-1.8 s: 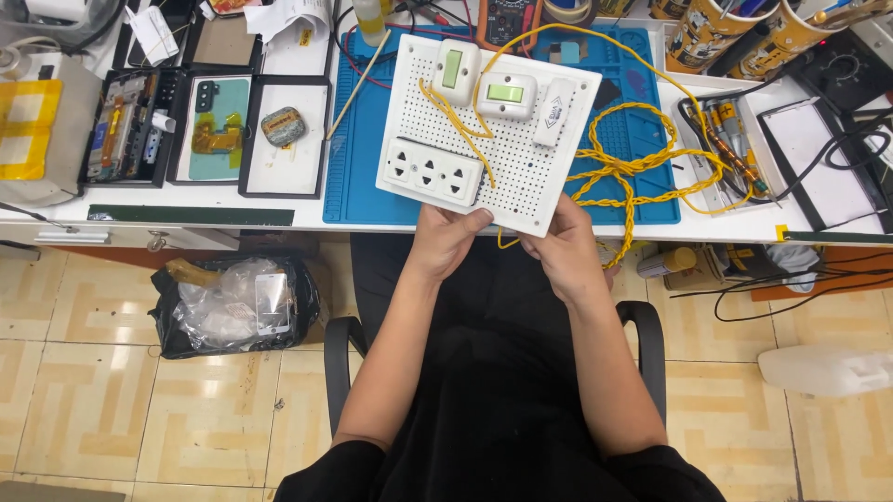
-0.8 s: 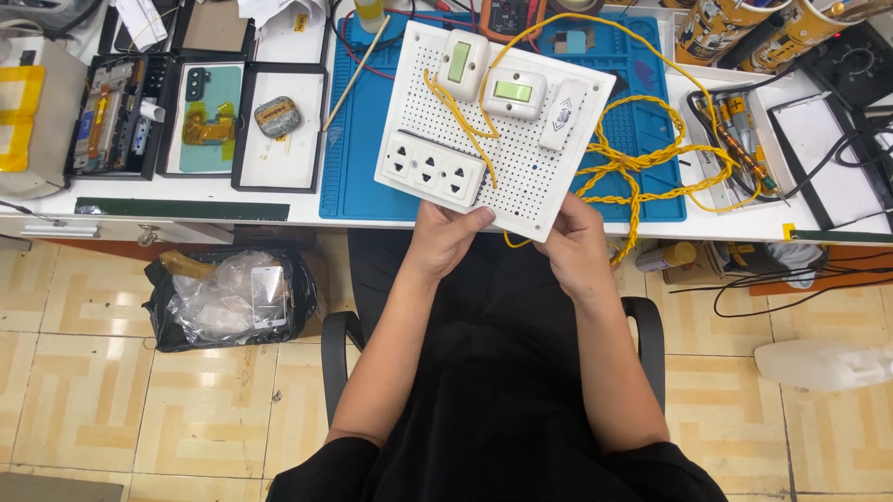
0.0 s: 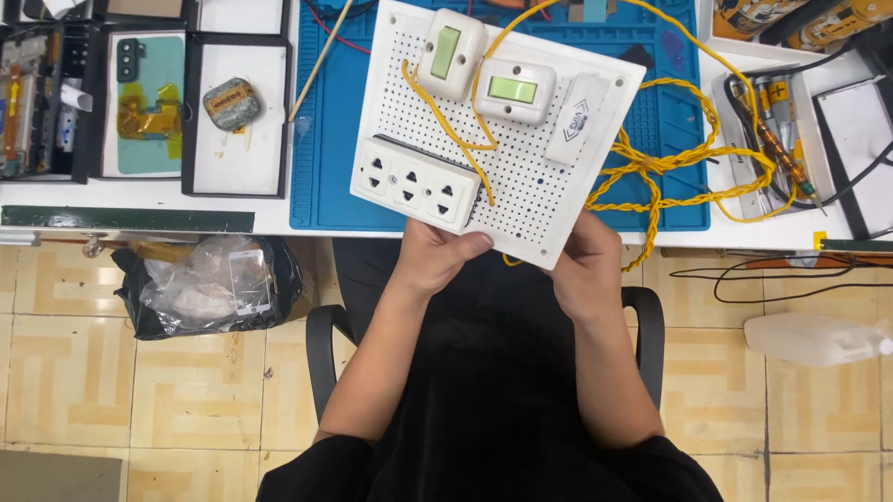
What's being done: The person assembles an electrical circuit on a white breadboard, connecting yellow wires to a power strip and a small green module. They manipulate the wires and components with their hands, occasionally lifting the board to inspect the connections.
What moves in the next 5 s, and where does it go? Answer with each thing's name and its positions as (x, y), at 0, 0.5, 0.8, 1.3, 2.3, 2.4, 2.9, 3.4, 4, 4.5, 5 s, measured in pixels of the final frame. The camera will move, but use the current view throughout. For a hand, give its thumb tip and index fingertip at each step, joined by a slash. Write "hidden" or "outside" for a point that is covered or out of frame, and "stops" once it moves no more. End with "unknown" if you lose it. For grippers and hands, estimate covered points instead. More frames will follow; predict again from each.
white perforated board with switches and sockets: (497, 132) (502, 140) (501, 140) (501, 138) (499, 123) (495, 124) (470, 121) (452, 122) (456, 126) (475, 137) (428, 125)
long single yellow wire: (691, 38) (685, 37) (684, 38) (681, 38) (695, 37) (699, 38) (680, 48) (731, 103) (685, 44) (628, 27) (835, 247)
left hand: (493, 238)/(467, 160) (492, 247)/(469, 171) (490, 246)/(468, 170) (489, 244)/(465, 166) (495, 217)/(468, 140) (493, 213)/(466, 139) (508, 198)/(469, 141) (500, 196)/(465, 150) (489, 206)/(462, 155) (494, 228)/(461, 155) (471, 201)/(429, 140)
right hand: (527, 235)/(535, 199) (537, 240)/(546, 202) (535, 245)/(538, 209) (529, 241)/(534, 200) (530, 234)/(531, 202) (530, 235)/(533, 207) (579, 247)/(588, 220) (604, 329)/(594, 324) (653, 249)/(662, 218) (658, 71)/outside outside

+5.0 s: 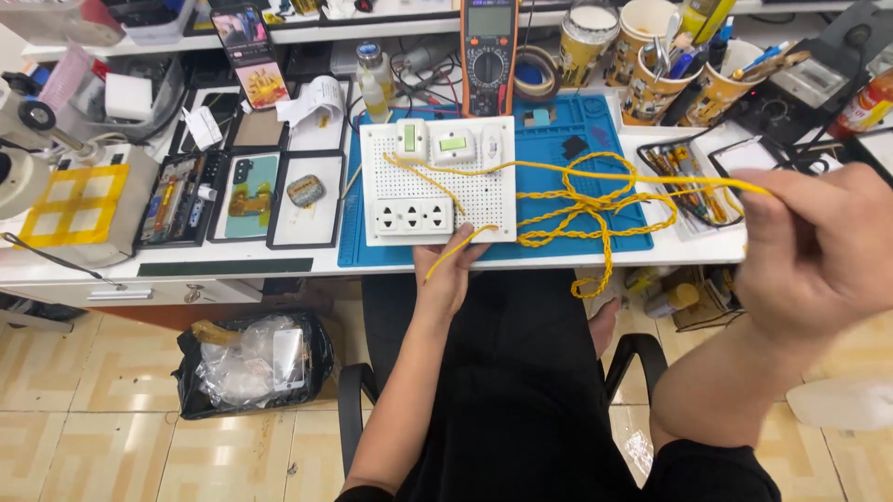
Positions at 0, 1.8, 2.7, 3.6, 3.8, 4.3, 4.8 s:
white perforated board with switches and sockets: (438, 181) (443, 183) (457, 195) (453, 200) (448, 198) (439, 190) (431, 191)
long single yellow wire: (656, 179) (655, 299) (521, 280) (514, 274) (507, 276) (521, 278) (529, 288)
left hand: (471, 227)/(440, 194) (468, 237)/(451, 202) (493, 244)/(475, 212) (489, 247)/(475, 221) (494, 244)/(477, 215) (483, 241)/(463, 208) (478, 242)/(460, 216)
right hand: (754, 190)/(752, 171) (841, 291)/(826, 263) (531, 223)/(530, 219) (513, 221)/(532, 215) (527, 231)/(527, 220) (529, 242)/(534, 230) (538, 237)/(552, 214)

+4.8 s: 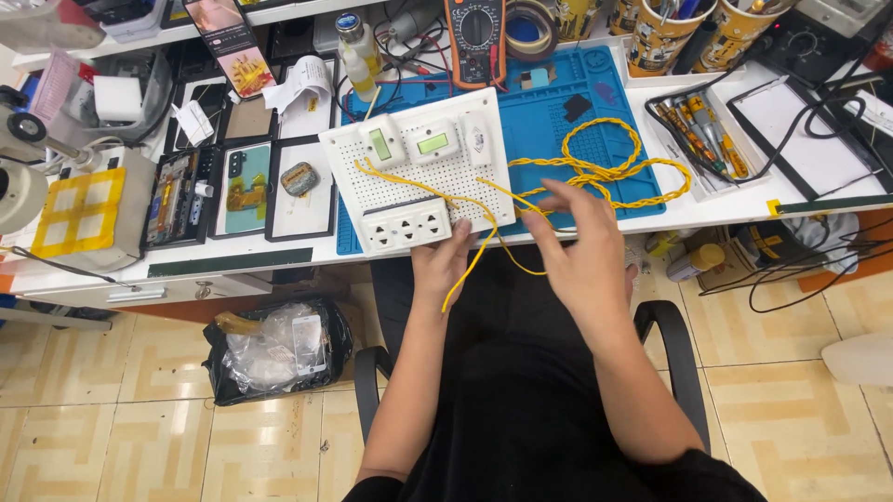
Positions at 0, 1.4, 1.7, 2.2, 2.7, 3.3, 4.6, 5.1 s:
white perforated board with switches and sockets: (416, 170) (451, 125) (455, 130) (454, 134) (431, 137) (429, 143) (415, 133) (441, 134)
long single yellow wire: (520, 266) (502, 208) (490, 221) (492, 207) (559, 287) (553, 292) hidden hidden
left hand: (470, 220)/(450, 194) (481, 194)/(460, 159) (484, 194)/(463, 158) (482, 196)/(459, 156) (448, 191)/(434, 148) (445, 195)/(434, 151) (437, 186)/(425, 157) (462, 193)/(437, 153)
right hand: (527, 212)/(541, 185) (512, 211)/(518, 221) (501, 182)/(503, 152) (503, 190)/(505, 170) (574, 141)/(555, 130) (518, 163)/(510, 165) unknown

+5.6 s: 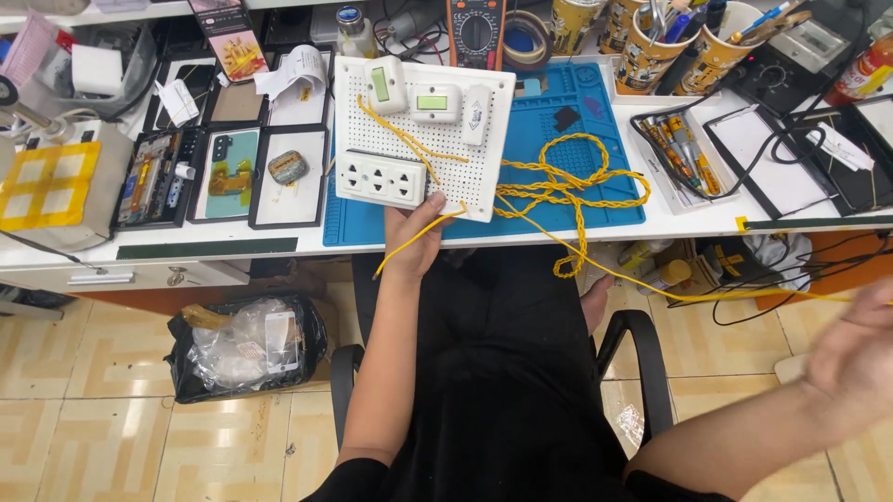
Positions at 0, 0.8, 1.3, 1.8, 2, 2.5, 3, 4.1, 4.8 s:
white perforated board with switches and sockets: (421, 137) (427, 147) (432, 152) (440, 153) (444, 155) (444, 161) (447, 148) (451, 146) (452, 142)
long single yellow wire: (656, 290) (507, 260) (454, 246) (441, 272) (437, 263) (441, 272) (439, 255) (443, 277) (456, 285)
left hand: (443, 197)/(413, 157) (452, 203)/(433, 164) (442, 207)/(425, 165) (446, 215)/(429, 167) (446, 216)/(431, 167) (444, 224)/(429, 175) (444, 203)/(435, 164) (452, 194)/(443, 167) (457, 189)/(447, 165)
right hand: (879, 273)/(874, 282) (573, 213)/(546, 202) (516, 185)/(509, 175) (496, 178)/(492, 167) (493, 184)/(488, 163) (487, 193)/(492, 164) (490, 171)/(505, 152) (497, 170)/(513, 138) (494, 164)/(506, 140)

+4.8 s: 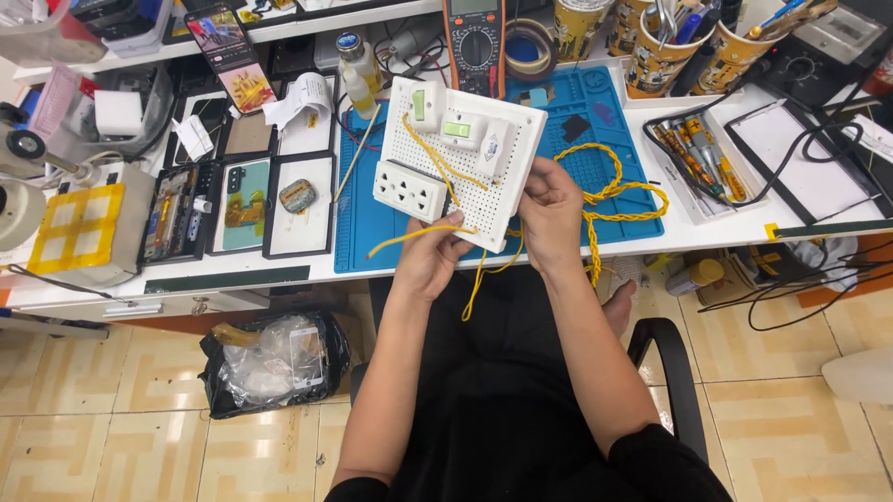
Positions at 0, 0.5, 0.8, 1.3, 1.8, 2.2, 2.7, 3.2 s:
white perforated board with switches and sockets: (456, 163) (441, 162) (437, 162) (447, 165) (443, 163) (434, 167) (428, 171) (424, 165)
long single yellow wire: (467, 310) (489, 292) (488, 300) (488, 297) (478, 293) (501, 301) (496, 318) (545, 305)
left hand: (463, 212)/(454, 186) (453, 213)/(440, 187) (450, 214)/(437, 186) (460, 217)/(448, 188) (457, 213)/(444, 186) (460, 218)/(438, 188) (460, 221)/(434, 193) (441, 230)/(419, 190)
right hand: (501, 183)/(513, 158) (513, 180)/(499, 177) (509, 180)/(495, 174) (501, 184)/(486, 173) (510, 180)/(494, 174) (559, 179)/(556, 165) (536, 208)/(543, 216) (694, 403)/(695, 374)

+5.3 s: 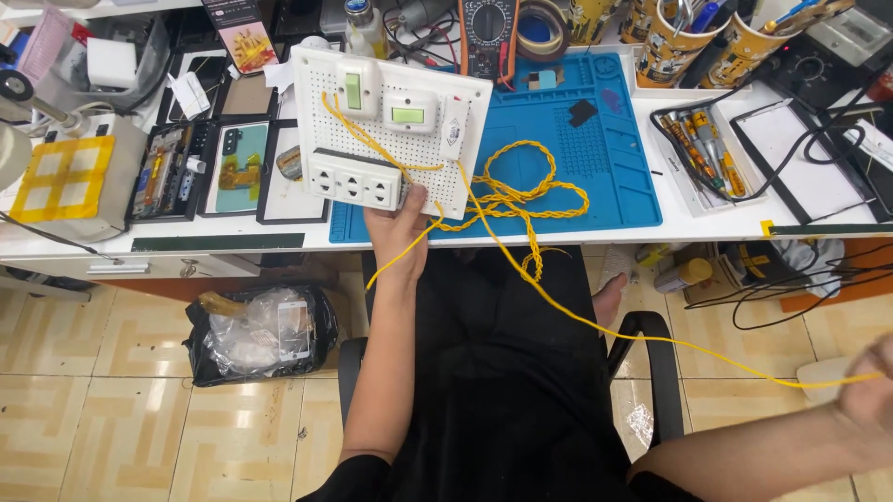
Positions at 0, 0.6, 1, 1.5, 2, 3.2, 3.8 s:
white perforated board with switches and sockets: (389, 134) (405, 139) (414, 136) (421, 133) (422, 135) (422, 126) (528, 143)
long single yellow wire: hidden (475, 297) (471, 278) (471, 272) (466, 258) (653, 307) (555, 258)
twisted yellow cord: (520, 198) (520, 198) (520, 198) (520, 198) (520, 198) (520, 198) (429, 214)
left hand: (424, 180)/(392, 155) (437, 196)/(399, 168) (447, 201)/(401, 166) (450, 208)/(406, 169) (457, 212)/(415, 168) (450, 197)/(409, 158) (543, 242)/(526, 203)

